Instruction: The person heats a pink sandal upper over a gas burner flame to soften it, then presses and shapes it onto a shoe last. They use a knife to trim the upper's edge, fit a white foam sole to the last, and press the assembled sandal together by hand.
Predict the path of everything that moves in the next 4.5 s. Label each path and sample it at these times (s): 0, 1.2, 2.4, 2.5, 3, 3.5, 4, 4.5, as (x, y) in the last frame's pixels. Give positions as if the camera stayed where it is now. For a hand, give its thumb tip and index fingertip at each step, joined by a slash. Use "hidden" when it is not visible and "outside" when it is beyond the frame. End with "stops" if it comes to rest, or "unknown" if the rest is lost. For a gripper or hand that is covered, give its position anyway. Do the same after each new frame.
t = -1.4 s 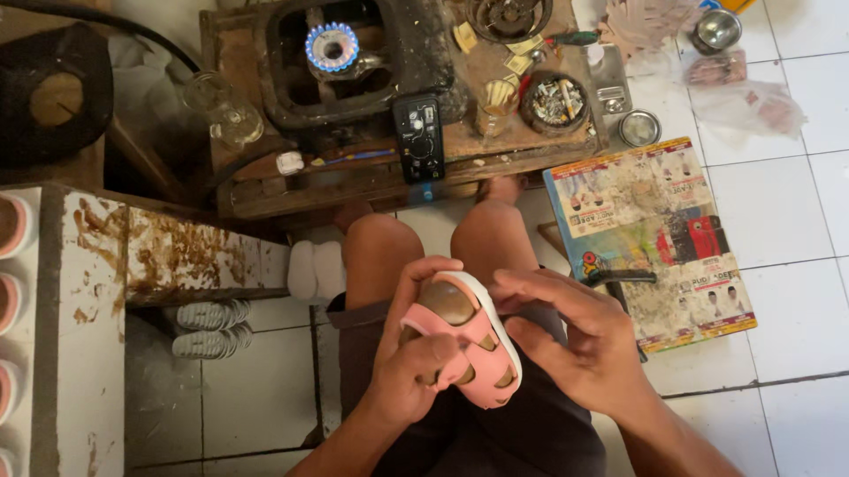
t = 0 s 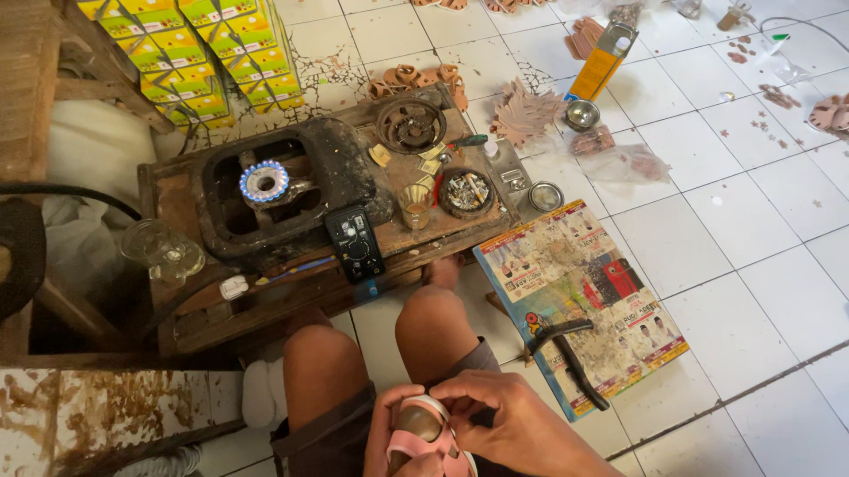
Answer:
pink sandal with white sole on a shoe last: (427, 443) (431, 447) (436, 428) (438, 429) (430, 420) (485, 417) (484, 423) (479, 436)
left hand: (430, 448)/(418, 392) (427, 447)/(425, 393) (440, 440)/(430, 363) (444, 440)/(432, 364) (441, 439)/(420, 362) (422, 390)/(437, 357) (442, 408)/(446, 377) (438, 413)/(441, 382)
right hand: (450, 425)/(436, 399) (453, 428)/(440, 402) (471, 402)/(456, 365) (472, 400)/(458, 366) (477, 408)/(463, 377) (519, 441)/(486, 352) (534, 449)/(484, 355) outside/(476, 371)

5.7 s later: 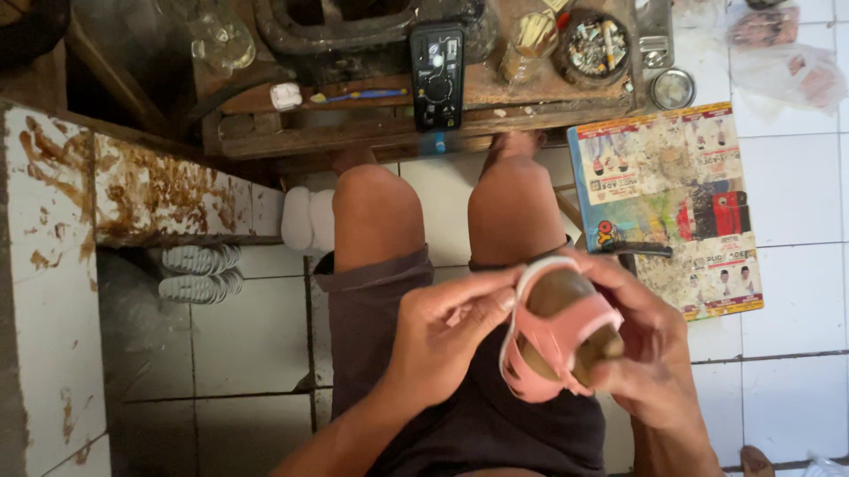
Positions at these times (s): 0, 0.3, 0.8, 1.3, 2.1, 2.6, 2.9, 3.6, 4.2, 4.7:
pink sandal with white sole on a shoe last: (557, 331) (484, 294) (480, 288) (473, 288) (477, 283) (480, 270) (482, 271) (489, 324) (482, 316) (479, 310)
black T-shaped cobbler's hammer: (626, 257) (626, 257) (635, 260) (599, 269) (615, 313) (621, 348) (615, 343) (611, 265) (607, 256) (611, 321)
left hand: (512, 309)/(516, 268) (475, 283)/(473, 218) (463, 269)/(470, 225) (477, 284)/(481, 241) (459, 260)/(473, 226) (440, 229)/(460, 206) (421, 222)/(447, 211) (506, 360)/(490, 301) (499, 318)/(495, 291) (475, 280)/(491, 269)
right hand: (581, 361)/(568, 259) (585, 254)/(595, 222) (607, 248)/(601, 231) (539, 278)/(519, 258) (562, 327)/(539, 304) (575, 346)/(546, 322) (589, 341)/(547, 316) (595, 287)/(545, 289) (570, 284)/(535, 274) (560, 335)/(534, 312)

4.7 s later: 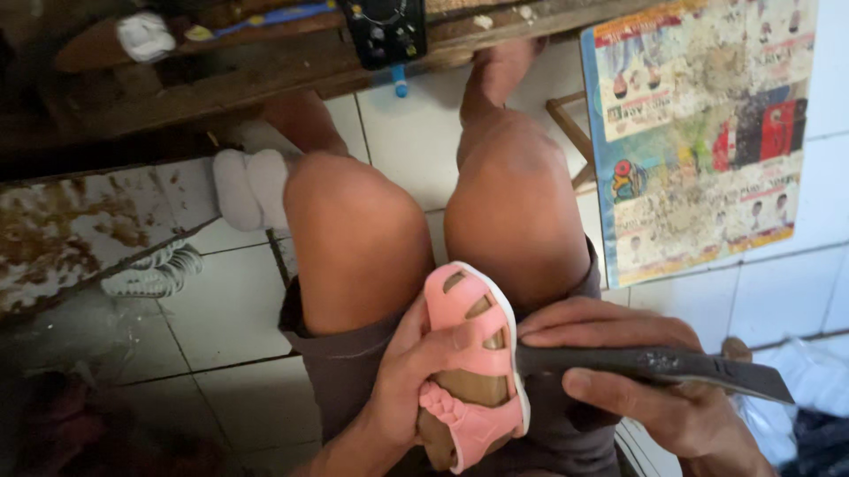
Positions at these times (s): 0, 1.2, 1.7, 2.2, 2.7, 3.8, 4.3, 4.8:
pink sandal with white sole on a shoe last: (472, 364) (467, 334) (462, 335) (467, 342) (470, 336) (498, 340) (516, 346) (503, 336)
black T-shaped cobbler's hammer: (643, 364) (643, 408) (637, 372) (650, 348) (666, 343) (682, 270) (717, 286) (692, 273)
left hand: (465, 332)/(484, 291) (476, 317)/(471, 275) (471, 324)/(468, 277) (470, 322)/(475, 279) (485, 339)/(475, 291) (539, 379)/(503, 318) (542, 374)/(512, 312) (540, 380)/(509, 320)
right hand: (578, 388)/(543, 350) (560, 395)/(538, 350) (562, 371)/(539, 334) (571, 357)/(540, 320) (579, 342)/(546, 301) (616, 321)/(563, 293) (594, 343)/(550, 326) (617, 321)/(570, 291)

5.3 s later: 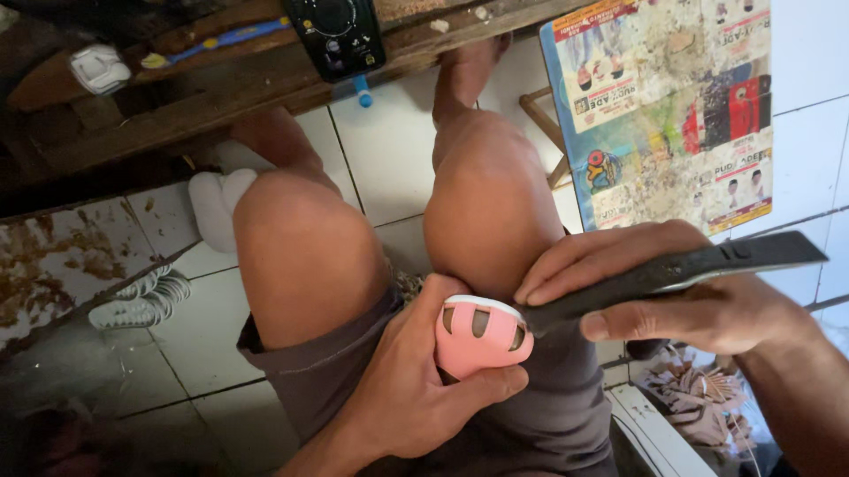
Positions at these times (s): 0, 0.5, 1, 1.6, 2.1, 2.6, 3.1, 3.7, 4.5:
pink sandal with white sole on a shoe last: (480, 339) (483, 340) (436, 392) (409, 275) (406, 260) (401, 250) (394, 269) (394, 268) (411, 278)
black T-shaped cobbler's hammer: (663, 276) (670, 241) (696, 277) (631, 337) (622, 340) (616, 341) (618, 344) (615, 331) (631, 318)
left hand: (519, 378)/(481, 323) (523, 380)/(483, 321) (487, 394)/(452, 327) (404, 248)/(369, 221) (419, 235)/(373, 216) (408, 228)/(372, 205) (439, 259)/(310, 209) (440, 270)/(323, 202) (484, 307)/(361, 219)
right hand: (606, 335)/(551, 305) (590, 332)/(537, 314) (641, 329)/(584, 292) (602, 334)/(545, 275) (571, 330)/(533, 280) (572, 326)/(526, 273) (560, 338)/(523, 294) (562, 351)/(523, 305) (559, 336)/(525, 303)

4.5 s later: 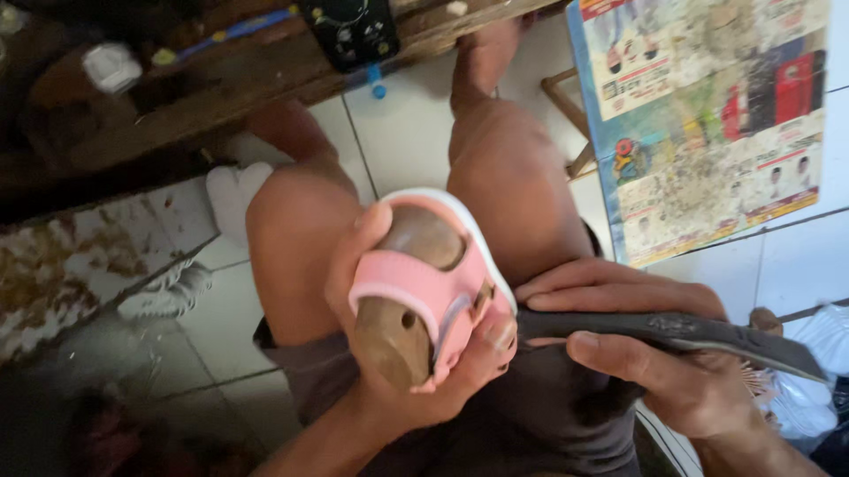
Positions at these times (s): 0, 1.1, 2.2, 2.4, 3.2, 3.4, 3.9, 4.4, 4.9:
pink sandal with white sole on a shoe last: (427, 289) (435, 320) (438, 330) (447, 335) (462, 345) (479, 373) (571, 359) (583, 364) (590, 381)
black T-shaped cobbler's hammer: (663, 330) (655, 351) (657, 324) (654, 296) (693, 272) (685, 193) (700, 212) stops
left hand: (503, 317)/(374, 230) (434, 340)/(411, 232) (460, 350)/(450, 246) (446, 358)/(451, 240) (491, 388)/(482, 279) outside/(492, 286) outside/(576, 259) (652, 453)/(570, 270) outside/(613, 295)
right hand: (583, 347)/(547, 310) (562, 350)/(536, 315) (562, 344)/(524, 304) (588, 334)/(530, 297) (639, 296)/(578, 274) (650, 174)/(635, 144) (610, 265)/(665, 167) (575, 404)/(644, 339) (573, 422)/(642, 362)

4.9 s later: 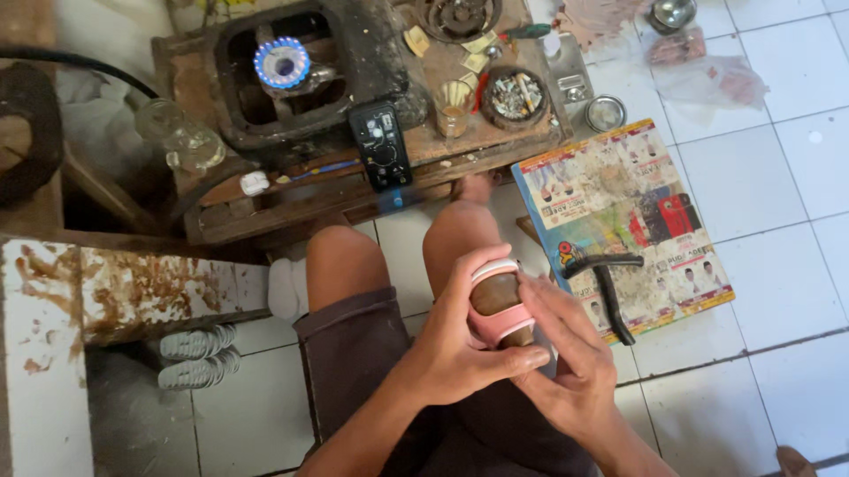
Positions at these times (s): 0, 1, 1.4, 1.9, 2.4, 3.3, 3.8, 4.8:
pink sandal with white sole on a shoe last: (501, 307) (492, 368) (510, 361) (516, 243) (507, 275) (512, 304) (517, 315) (514, 341)
left hand: (537, 362)/(506, 253) (522, 424)/(512, 321) (503, 405)/(489, 281) (528, 265)/(523, 201) (507, 270)/(511, 247) (475, 295)/(489, 247) (533, 329)/(509, 252) (520, 367)/(473, 307)
right hand: (503, 357)/(525, 289) (494, 433)/(486, 315) (511, 423)/(505, 306) (534, 273)/(576, 177) (511, 280)/(508, 232) (512, 352)/(532, 299) (502, 353)/(559, 320) (515, 370)/(565, 343)

